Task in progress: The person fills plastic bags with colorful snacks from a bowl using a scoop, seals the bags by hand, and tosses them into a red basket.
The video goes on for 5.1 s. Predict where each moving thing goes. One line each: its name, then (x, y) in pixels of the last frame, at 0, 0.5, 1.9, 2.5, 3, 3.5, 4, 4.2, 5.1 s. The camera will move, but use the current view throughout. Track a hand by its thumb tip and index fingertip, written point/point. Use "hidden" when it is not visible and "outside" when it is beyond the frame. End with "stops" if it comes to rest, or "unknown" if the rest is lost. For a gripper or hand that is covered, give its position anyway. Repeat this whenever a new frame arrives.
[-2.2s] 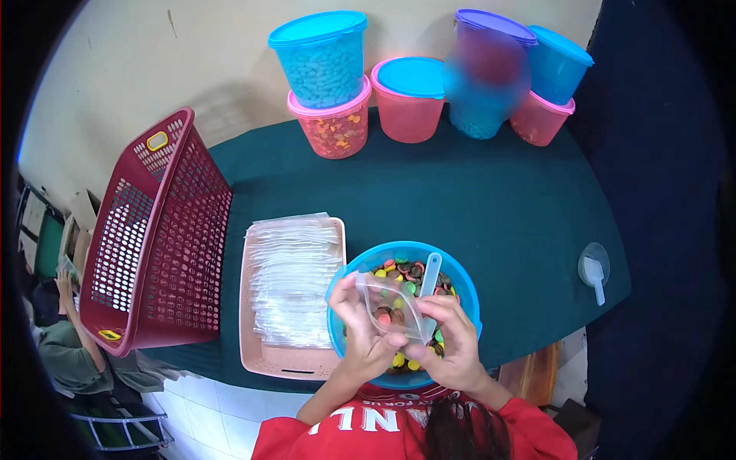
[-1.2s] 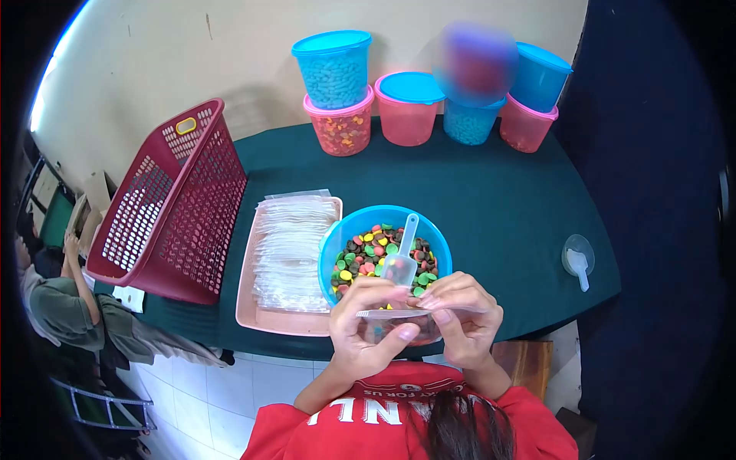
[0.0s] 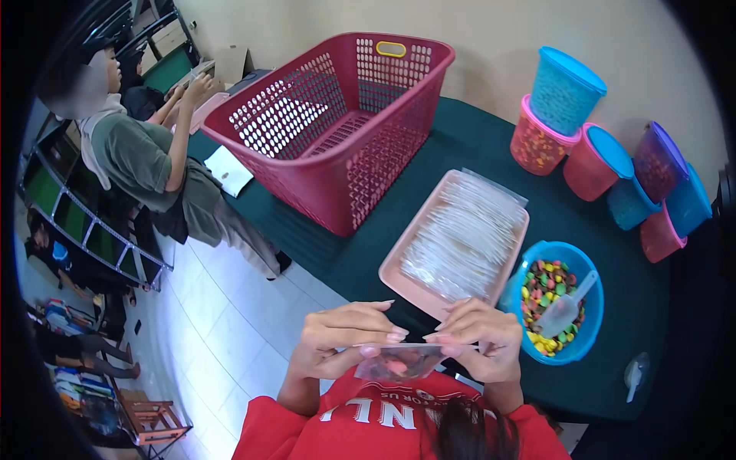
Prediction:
clear plastic zip bag: (403, 360) (230, 84) (327, 153) (327, 153) hidden hidden hidden hidden hidden
clear plastic zip bag: hidden hidden (441, 252) (430, 288) (552, 290) (609, 353) (610, 319) (612, 332) (576, 321)
left hand: (380, 352)/(392, 338) (175, 65)/(183, 60) (356, 271)/(364, 267) (409, 254)/(438, 249) (486, 257)/(468, 214) (572, 378)/(586, 363) (589, 380)/(605, 360) (600, 301)/(605, 261) (559, 281)/(548, 284)
right hand: (442, 345)/(441, 337) (260, 50)/(258, 41) (452, 267)/(453, 264) (457, 301)/(454, 296) (548, 359)/(548, 354) (583, 375)/(588, 378) (601, 375)/(610, 362) (595, 384)/(603, 372) (586, 358)/(588, 334)

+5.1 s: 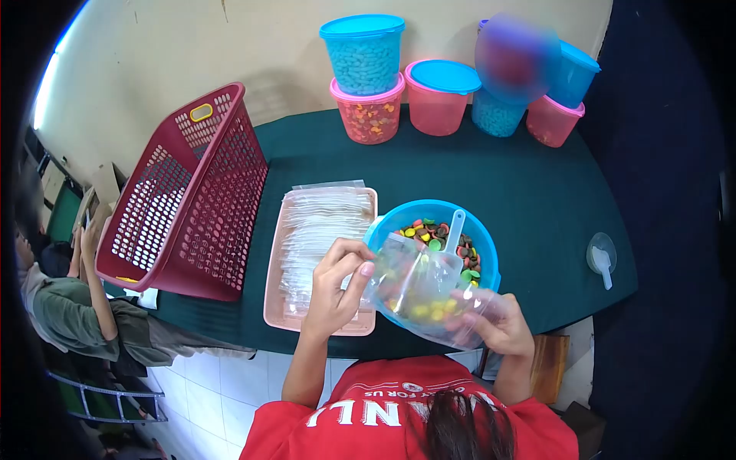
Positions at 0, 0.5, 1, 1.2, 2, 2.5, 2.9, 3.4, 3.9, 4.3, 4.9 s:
clear plastic zip bag: (423, 292) (401, 282) (393, 274) (382, 292) (340, 306) (342, 304) (340, 300) (336, 293) (372, 276) (391, 275) (346, 291)
translucent plastic snack scoop: (443, 262) (443, 262) (443, 262) (443, 262) (449, 278) (438, 227) (414, 235) (407, 263) (445, 241) (414, 252) (438, 221)
left hand: (370, 266)/(363, 273) (335, 265)/(334, 269) (324, 267)/(322, 263) (372, 319)/(324, 246) (346, 342)/(342, 281) (336, 340)/(343, 279) (329, 339)/(348, 268) (324, 327)/(340, 258) (385, 309)/(364, 247) (406, 308)/(385, 242) (340, 317)/(355, 259)
right hand: (469, 318)/(454, 295) (449, 300)/(435, 277) (447, 274)/(431, 242) (426, 290)/(399, 255) (474, 269)/(466, 258) (460, 242)/(456, 239) (431, 240)/(435, 236) (422, 264)/(428, 263) (458, 220)/(469, 235) (431, 252)/(436, 246) (459, 225)/(453, 225)

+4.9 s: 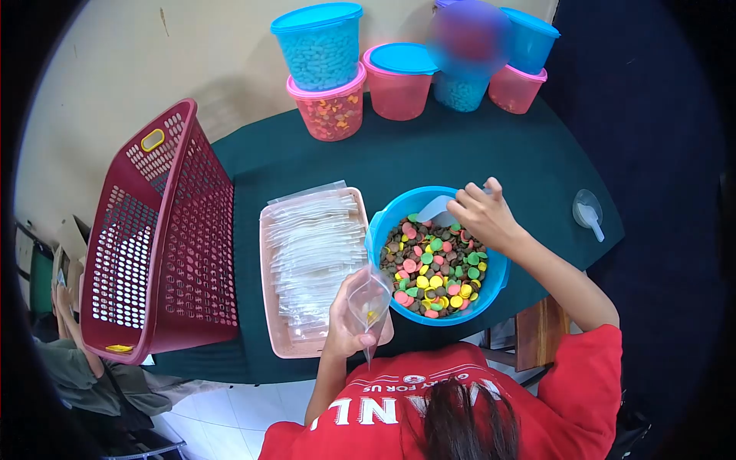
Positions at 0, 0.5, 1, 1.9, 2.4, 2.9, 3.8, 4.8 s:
clear plastic zip bag: (368, 307) (365, 304) (371, 306) (409, 300) (323, 301) (344, 304) (361, 308) (405, 313)
translucent plastic snack scoop: (440, 209) (430, 252) (443, 258) (440, 275) (452, 241) (428, 241) (428, 257) (436, 227)
left hand: (374, 339)/(364, 269) (362, 330)/(356, 258) (394, 333)/(364, 278) (432, 325)/(400, 265) (261, 295)/(321, 254) (291, 284)/(341, 265) (309, 278)/(357, 270) (373, 258)/(413, 262)
right hand: (463, 209)/(458, 211) (446, 254)/(449, 242) (452, 238)/(462, 244) (448, 250)/(461, 244) (465, 227)/(474, 224) (451, 248)/(458, 238) (446, 251)/(445, 243) (446, 209)/(462, 203)

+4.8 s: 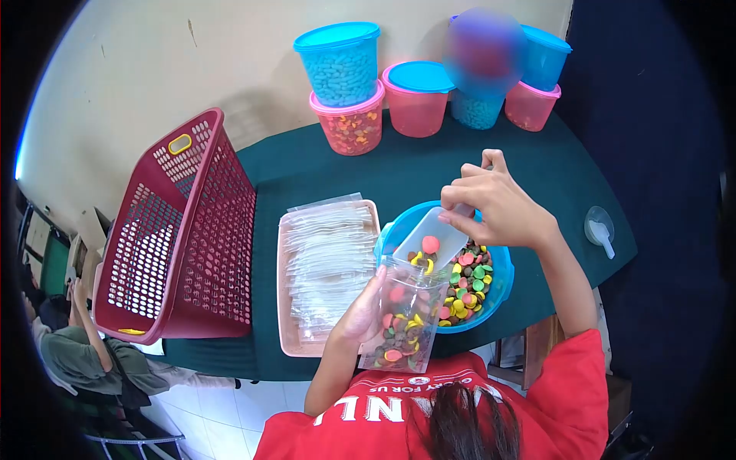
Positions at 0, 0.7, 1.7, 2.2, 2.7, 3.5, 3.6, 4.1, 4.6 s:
clear plastic zip bag: (405, 316) (410, 325) (443, 335) (417, 350) (357, 370) (306, 370) (298, 373) (126, 291) hidden
translucent plastic snack scoop: (437, 237) (444, 257) (449, 268) stops
left hand: (378, 263)/(417, 271) (394, 275)/(422, 270) (426, 327)/(429, 317) (398, 352)/(401, 343) (321, 362)/(321, 357) (242, 357)/(262, 350) (236, 359)/(254, 351) (88, 358)/(78, 331) (162, 382)/(147, 359)
right hand: (443, 220)/(459, 215) (463, 240)/(473, 235) (477, 309)/(466, 304) (431, 327)/(430, 324) (334, 360)/(332, 353) (271, 350)/(268, 346) (270, 352)/(266, 350) (291, 338)/(287, 313) (335, 340)/(334, 324)

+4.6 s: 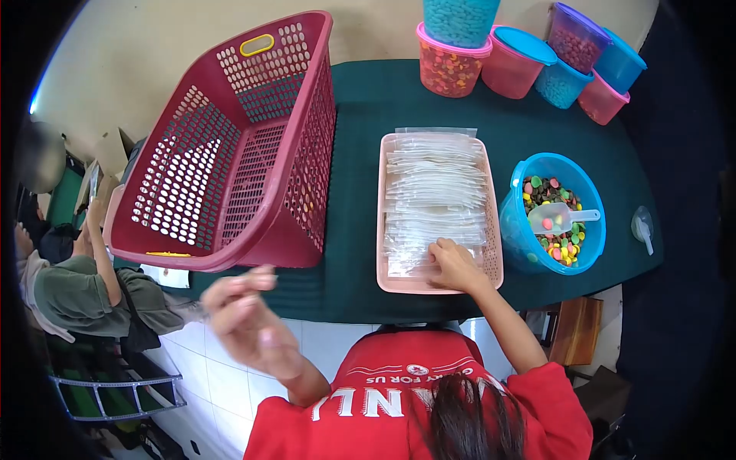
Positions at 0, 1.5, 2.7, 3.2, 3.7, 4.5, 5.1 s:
clear plastic zip bag: hidden (439, 273) (575, 281) (555, 284) (549, 272) (548, 268) (569, 220)
translucent plastic snack scoop: (558, 219) (558, 219) (558, 219) (554, 209) (527, 203) (562, 232) (583, 188)
left hand: (268, 338)/(243, 297) (425, 264)/(424, 270) (569, 298)/(572, 249) (567, 309)/(551, 257) (565, 302)/(543, 244) (563, 301)/(539, 237) (581, 241)/(563, 188)
right hand: (432, 278)/(435, 259) (491, 255)/(523, 225) (596, 282)/(592, 251) (573, 209)/(571, 197) (546, 193)/(541, 190) (575, 220)/(575, 220) (598, 165)/(597, 172)

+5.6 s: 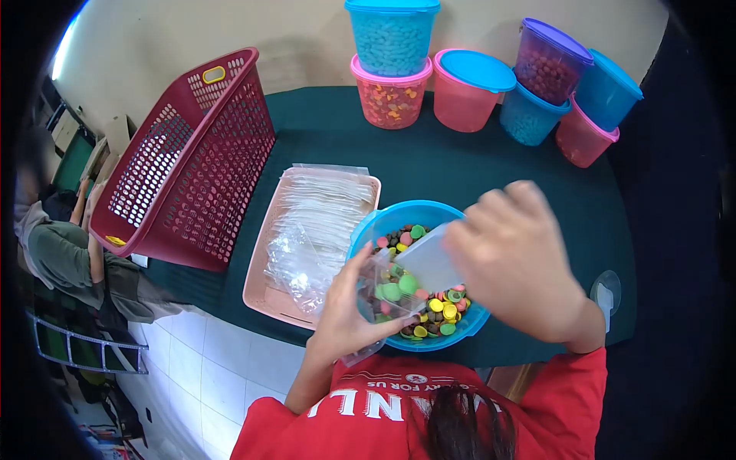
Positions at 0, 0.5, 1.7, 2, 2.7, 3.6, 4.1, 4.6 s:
clear plastic zip bag: (385, 299) (362, 315) (374, 295) (396, 290) (407, 291) (426, 305) (424, 313) (337, 354)
translucent plastic snack scoop: (430, 260) (456, 280) (441, 251) (413, 261) (464, 236) (418, 263) stops
left hand: (405, 321)/(370, 245) (372, 349)/(356, 275) (388, 327)/(362, 255) (412, 313)/(388, 246) (432, 313)/(386, 247) (395, 291)/(400, 267) (375, 313)/(372, 295) (302, 338)/(308, 327)
right hand: (465, 248)/(475, 248) (474, 262)/(473, 263) (460, 216)/(472, 233) (438, 254)/(448, 252) (503, 207)/(516, 215) (457, 274)/(451, 285) (471, 299)/(454, 299) (372, 330)/(371, 331)

